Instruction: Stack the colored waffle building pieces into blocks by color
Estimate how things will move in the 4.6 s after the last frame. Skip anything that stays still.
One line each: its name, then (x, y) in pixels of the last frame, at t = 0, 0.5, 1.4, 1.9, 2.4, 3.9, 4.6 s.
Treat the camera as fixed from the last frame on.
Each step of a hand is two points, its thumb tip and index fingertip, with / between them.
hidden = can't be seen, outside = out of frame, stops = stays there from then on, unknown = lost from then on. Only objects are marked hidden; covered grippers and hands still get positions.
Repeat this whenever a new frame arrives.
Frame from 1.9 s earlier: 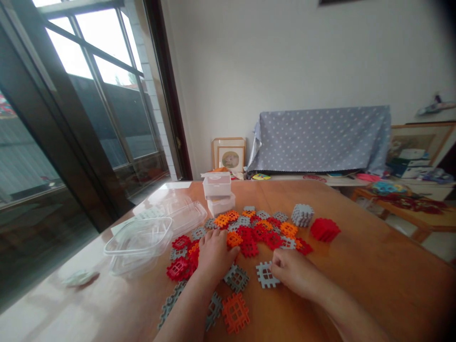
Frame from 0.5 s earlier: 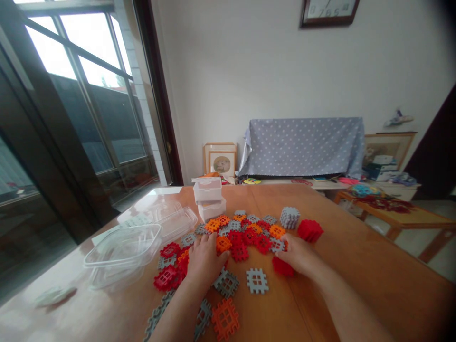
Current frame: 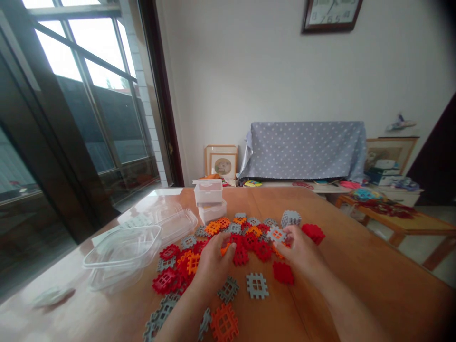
grey waffle piece: (276, 235) (252, 250) (251, 259) (255, 267) (258, 286) (255, 277) (255, 277)
grey waffle piece: hidden hidden hidden hidden hidden (216, 274) (234, 263)
orange waffle piece: (226, 250) (191, 265) stops
left hand: (235, 245)/(234, 238) (251, 251)/(250, 253) (250, 253)/(246, 254) (252, 258)/(248, 255) (235, 244)/(233, 244) (216, 282)/(212, 271) (235, 254)/(233, 256)
right hand: (277, 244)/(283, 235) (259, 263)/(257, 243) (257, 260)/(257, 259) (263, 285)/(254, 261) (269, 308)/(262, 280) (257, 278)/(255, 255) (252, 291)/(244, 246)

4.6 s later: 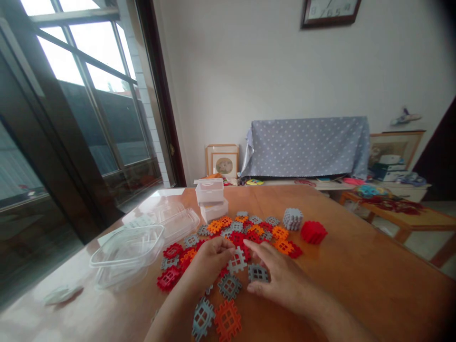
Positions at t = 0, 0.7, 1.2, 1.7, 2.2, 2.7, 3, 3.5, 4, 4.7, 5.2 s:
grey waffle piece: (237, 260) (249, 266) (258, 272) (259, 273) (258, 275) (258, 275) (258, 275) hidden hidden hidden hidden
grey waffle piece: (229, 286) (229, 286) (229, 286) (229, 286) (234, 284) (233, 279) (238, 271) (247, 257) (259, 269) (260, 275) (257, 270)
left hand: (237, 251)/(235, 254) (244, 256)/(241, 246) (236, 248)/(235, 243) (234, 247)/(233, 243) (243, 300)/(236, 273) (237, 282)/(235, 275) (228, 262)/(229, 268) (241, 247)/(239, 250) (245, 260)/(245, 255) (248, 277)/(250, 266) (246, 267)/(249, 263)
right hand: (255, 288)/(246, 243) (257, 278)/(249, 254) (263, 281)/(259, 264) (263, 286)/(260, 266) (257, 264)/(255, 257) (258, 256)/(256, 251) (255, 260)/(251, 253) (255, 271)/(249, 243) (269, 280)/(261, 259) (271, 293)/(267, 274) (266, 281)/(266, 271)

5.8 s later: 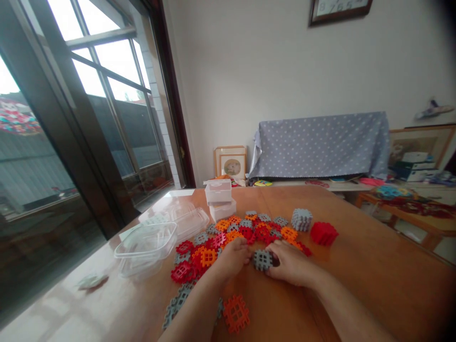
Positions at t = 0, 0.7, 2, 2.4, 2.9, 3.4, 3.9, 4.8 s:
grey waffle piece: hidden hidden (198, 239) (198, 239) (200, 236) (206, 229) (227, 228) (257, 247)
left hand: (252, 255)/(251, 244) (258, 272)/(261, 259) (224, 259)/(222, 250) (227, 258)/(221, 246) (218, 253)/(217, 241) (215, 247)/(218, 233) (224, 232)/(221, 224) (256, 249)/(252, 250)
right hand: (269, 270)/(269, 260) (271, 272)/(271, 264) (273, 251)/(269, 246) (272, 251)/(268, 247) (270, 253)/(266, 250) (270, 254)/(266, 250) (271, 246)/(267, 243) (265, 244)/(259, 236)

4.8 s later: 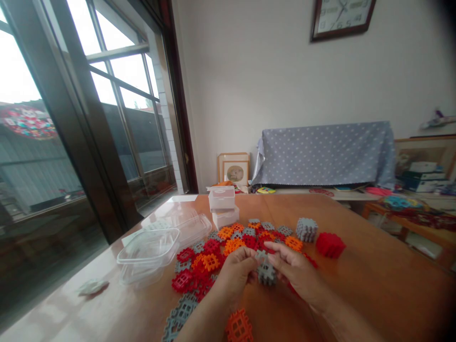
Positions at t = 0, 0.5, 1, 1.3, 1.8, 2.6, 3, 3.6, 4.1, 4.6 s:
grey waffle piece: (261, 257) (260, 248) (265, 248) (267, 258) (266, 269) stops
left hand: (261, 259)/(256, 261) (260, 256)/(256, 257) (254, 248)/(254, 254) (247, 245)/(248, 253) (257, 255)/(255, 264) (259, 261)/(257, 266) (258, 263)/(256, 265) (229, 255)/(231, 248) (234, 258)/(235, 256) (224, 252)/(222, 249)
right hand: (270, 254)/(264, 246) (266, 264)/(269, 241) (272, 260)/(272, 243) (275, 269)/(271, 252) (276, 281)/(270, 264) (274, 281)/(269, 261) (274, 271)/(272, 253) (274, 261)/(271, 253) (274, 260)/(271, 254) (280, 253)/(277, 247)

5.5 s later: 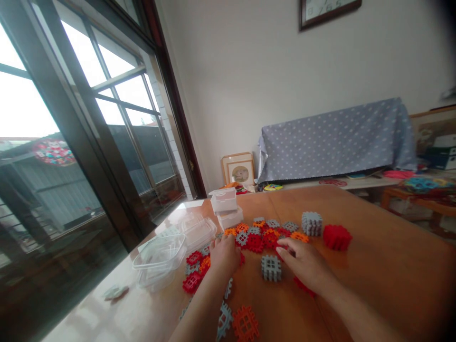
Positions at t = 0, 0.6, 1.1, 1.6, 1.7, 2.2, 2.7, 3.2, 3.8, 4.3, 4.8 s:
grey waffle piece: (242, 238) (239, 230) (237, 227) (270, 240) (270, 240) (265, 245) (269, 255) (270, 264) stops
left hand: (236, 248)/(235, 242) (240, 239)/(243, 225) (236, 226)/(238, 224) (261, 249)/(267, 247) (262, 248)/(265, 242) (262, 248)/(257, 239) (265, 253)/(260, 246) (261, 262)/(266, 257) (263, 265)/(267, 259) (254, 253)/(254, 249) (241, 240)/(242, 242)
right hand: (279, 249)/(276, 246) (277, 251)/(274, 250) (275, 246)/(272, 246) (278, 240)/(275, 235) (279, 240)/(276, 234) (274, 251)/(271, 236) (275, 265)/(271, 247) (277, 274)/(273, 260) (277, 275)/(273, 263) (290, 245)/(288, 239) (297, 250)/(293, 243)

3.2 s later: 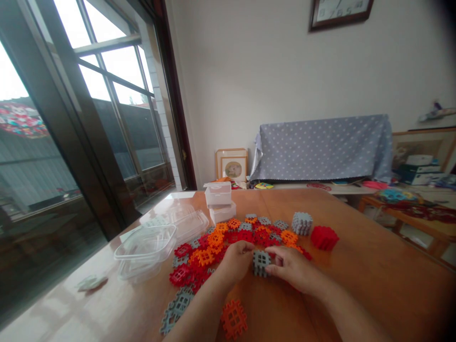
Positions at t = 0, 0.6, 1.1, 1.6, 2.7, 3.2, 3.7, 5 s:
grey waffle piece: hidden hidden (274, 236) (274, 236) (267, 235) (264, 232) (260, 237) (256, 254)
grey waffle piece: hidden hidden hidden hidden hidden hidden (230, 235) (243, 251)
left hand: (253, 257)/(258, 253) (254, 261)/(259, 255) (247, 248)/(247, 245) (235, 236)/(235, 237) (235, 236)/(236, 239) (241, 234)/(240, 230) (232, 232)/(229, 232) (249, 241)/(247, 245)
right hand: (268, 270)/(264, 257) (268, 271)/(264, 259) (282, 243)/(280, 237) (286, 247)/(283, 241) (273, 231)/(273, 235) (269, 226)/(266, 234) (264, 228)/(262, 236) (264, 255)/(261, 246)

